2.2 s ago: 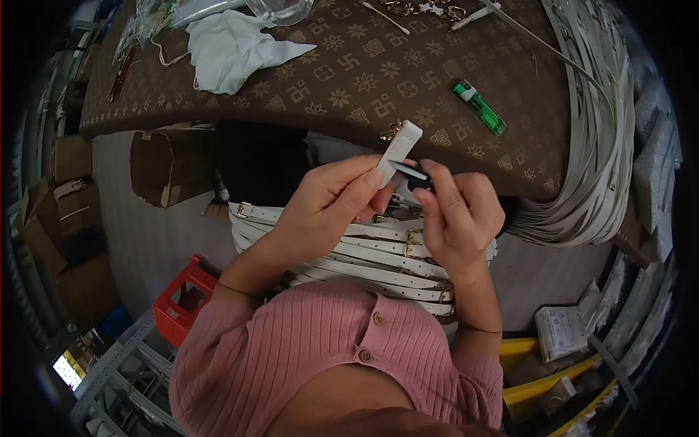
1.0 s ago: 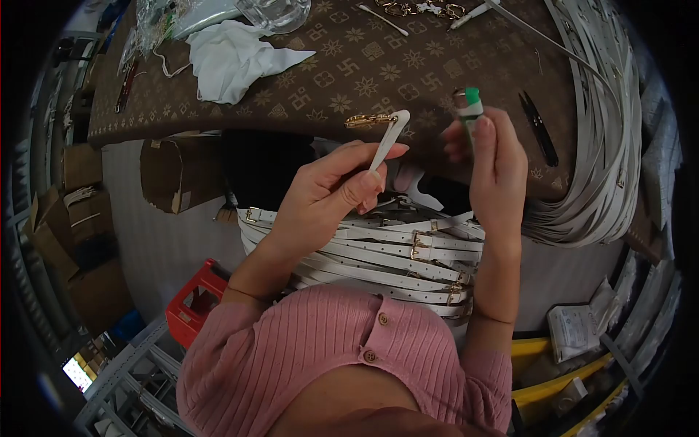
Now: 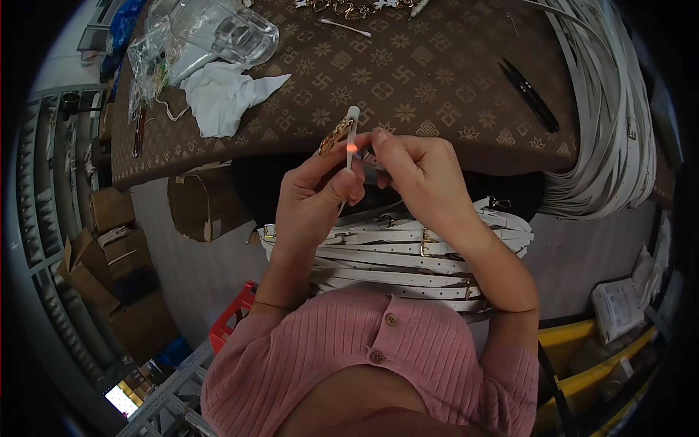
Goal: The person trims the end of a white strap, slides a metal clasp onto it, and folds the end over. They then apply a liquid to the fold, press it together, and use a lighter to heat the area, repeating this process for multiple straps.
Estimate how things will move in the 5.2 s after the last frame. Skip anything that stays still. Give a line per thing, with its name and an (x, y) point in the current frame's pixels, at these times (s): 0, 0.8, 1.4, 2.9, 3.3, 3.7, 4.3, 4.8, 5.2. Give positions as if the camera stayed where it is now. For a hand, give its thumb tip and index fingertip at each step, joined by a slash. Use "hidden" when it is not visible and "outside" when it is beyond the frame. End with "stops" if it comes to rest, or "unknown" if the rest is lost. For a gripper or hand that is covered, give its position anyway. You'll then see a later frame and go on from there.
green lighter: (374, 161) (471, 79) stops
white strap with gold clasp: (352, 139) (357, 146) (384, 169) hidden hidden hidden hidden hidden hidden
white strap with gold clasp: hidden hidden hidden hidden hidden (576, 234) (485, 223) (446, 136) (539, 103)
left hand: (353, 172)/(361, 138) (339, 168)/(376, 154) (367, 188)/(396, 186) (309, 243)/(315, 229) (417, 241)/(437, 227) (487, 256)/(492, 269) (340, 236)/(339, 241) (241, 226)/(244, 224) (450, 158)/(462, 154)
right hand: (380, 135)/(373, 164) (418, 126)/(421, 113) (398, 144)/(379, 170) (646, 140)/(646, 137) unknown

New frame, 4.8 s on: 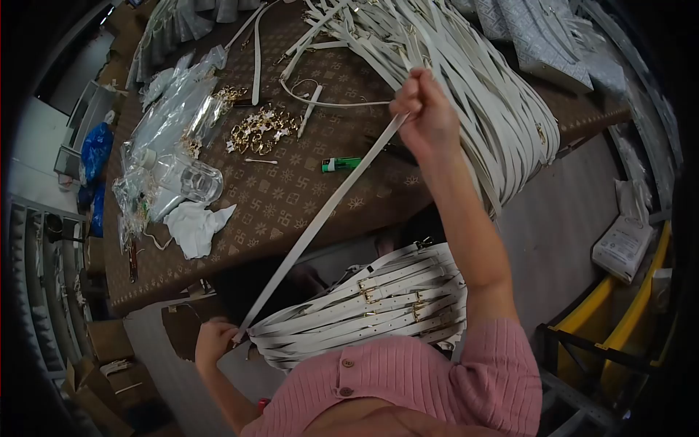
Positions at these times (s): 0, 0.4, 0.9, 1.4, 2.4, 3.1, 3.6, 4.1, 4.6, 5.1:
white strap with gold clasp: (328, 210) (361, 158) (324, 206) (336, 241) (383, 317) hidden hidden hidden hidden hidden
white strap with gold clasp: hidden hidden hidden hidden hidden (446, 197) (416, 211) (319, 216) (335, 249) (319, 273)
left hand: (229, 321)/(231, 320) (323, 221)/(335, 215) (249, 302)/(257, 310) (311, 272)/(314, 241) (343, 333)/(359, 317) (368, 274)/(378, 255) (331, 278)/(345, 282) (275, 280)/(284, 291) (285, 311)/(294, 317) (264, 336)/(278, 328)
right hand: (425, 74)/(411, 73) (366, 142)/(344, 147) (394, 126)/(378, 127) (358, 220)/(345, 222) (517, 230)/(529, 215) (450, 206)/(459, 197) (515, 106)/(504, 97) (453, 94)/(445, 101) (411, 134)/(399, 150) (401, 130)/(393, 142)

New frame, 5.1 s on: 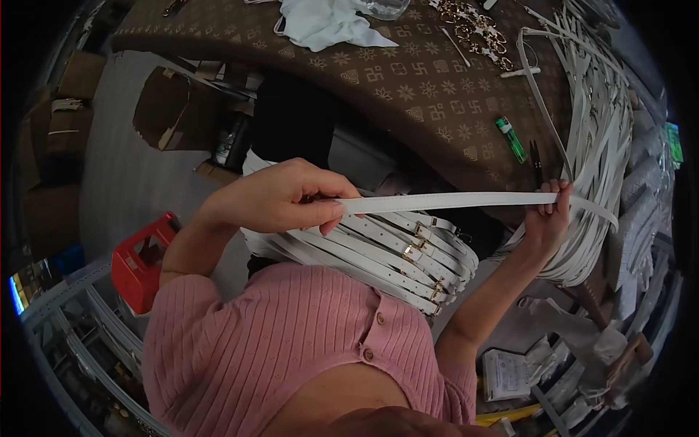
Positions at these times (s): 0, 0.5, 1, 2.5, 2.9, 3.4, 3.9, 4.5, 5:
black thread snips: (537, 166) (537, 166) (537, 166) (537, 166) (536, 163) (552, 196) (439, 199) (440, 199) (553, 131)
white strap with gold clasp: (442, 201) (418, 196) (413, 186) (468, 168) (444, 155) (450, 166) (453, 163) stops
left hand: (338, 213)/(357, 215) (377, 196)/(361, 208) (378, 203)/(395, 214) (414, 171)/(403, 180) (411, 172)/(407, 181) (417, 183)/(422, 189) (421, 180)/(427, 180) stops
right hand: (571, 187)/(563, 186) (468, 193)/(459, 175) (450, 163)/(439, 168) (474, 176)/(460, 184) (540, 175)/(547, 167) (551, 200)/(543, 179) (434, 211)/(456, 182) (435, 209)/(457, 183) (522, 141)/(546, 125)

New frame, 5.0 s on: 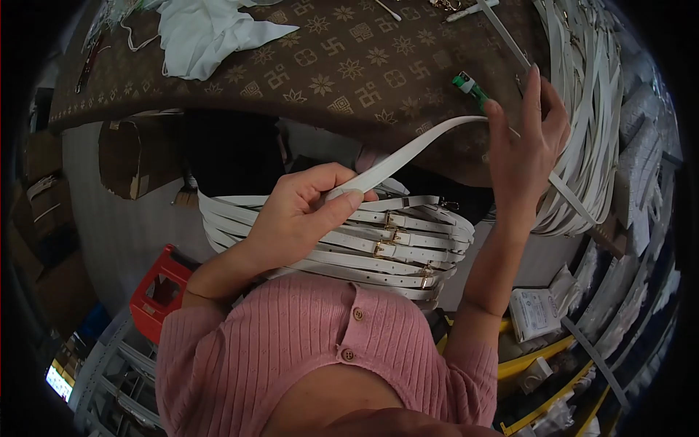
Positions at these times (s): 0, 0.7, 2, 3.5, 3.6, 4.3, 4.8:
white strap with gold clasp: (399, 160) (400, 179) (461, 247) (458, 270) (440, 274) hidden hidden
white strap with gold clasp: hidden hidden hidden hidden hidden (559, 180) (543, 255)
left hand: (358, 199)/(368, 197) (104, 183)/(104, 176) (429, 244)/(460, 230) (398, 263)/(420, 244) (383, 275)/(406, 254) (422, 260)/(443, 238) (440, 260)/(431, 269)
right hand: (489, 104)/(520, 78) (567, 211)/(571, 210) (469, 259)/(470, 251) (531, 307)/(534, 301) (526, 305)/(529, 298) (532, 188)/(537, 198) (616, 247)/(612, 242)

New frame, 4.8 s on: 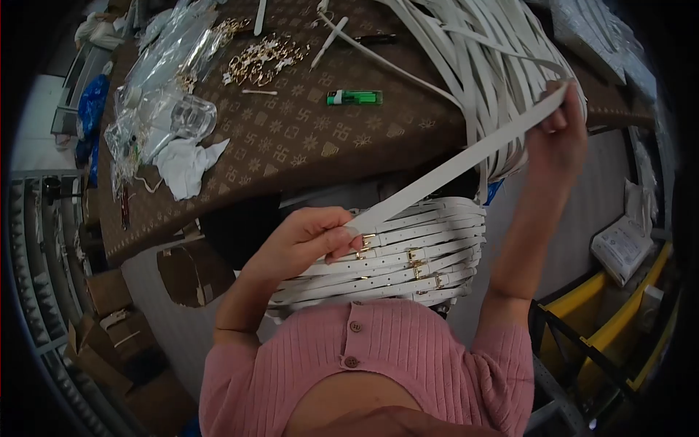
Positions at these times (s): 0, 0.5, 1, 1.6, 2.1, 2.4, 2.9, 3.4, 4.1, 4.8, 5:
white strap with gold clasp: (453, 167) (372, 177) (340, 218) (334, 200) (386, 174) (394, 145) (397, 181) (388, 187) (398, 183) (369, 207) (369, 209)
left hand: (347, 231)/(355, 244) (326, 236)/(335, 249) (305, 255)/(320, 263) (223, 288)/(229, 290) (267, 187)/(284, 178) (404, 109)/(413, 109) (351, 238)/(352, 223) (356, 222)/(369, 216) (342, 220)/(353, 210) (350, 230)/(352, 204) (354, 230)/(355, 203)
right hand: (568, 88)/(555, 88) (357, 196)/(347, 191) (332, 223)/(331, 217) (489, 76)/(473, 72) (387, 141)/(376, 168) (390, 166)/(375, 181) (436, 128)/(415, 130) (404, 159)/(394, 159) (458, 145)/(433, 143) (395, 191)/(382, 183) (384, 199)/(374, 192)

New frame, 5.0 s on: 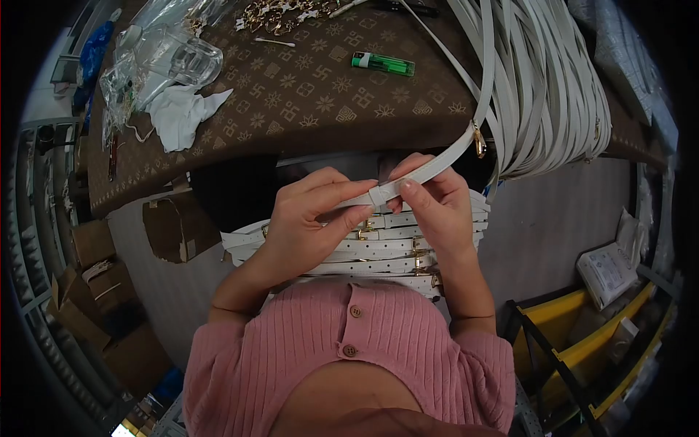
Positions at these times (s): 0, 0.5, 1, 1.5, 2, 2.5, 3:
white strap with gold clasp: (388, 191) (402, 255) hidden hidden hidden hidden hidden
white strap with gold clasp: (488, 66) (488, 66) (488, 66) (425, 163) (403, 147) (355, 151) (369, 150)
left hand: (366, 212)/(372, 182) (281, 265)/(300, 244) (276, 262)/(286, 246) (376, 223)/(386, 222) (327, 225)/(341, 231) (210, 281)/(215, 280) (314, 114)/(337, 105)
right hand: (408, 183)/(396, 173) (585, 235)/(579, 224) (458, 159)/(463, 155) (453, 134)/(438, 145) (349, 177)/(350, 173) (529, 32)/(519, 32) (315, 212)/(306, 219)

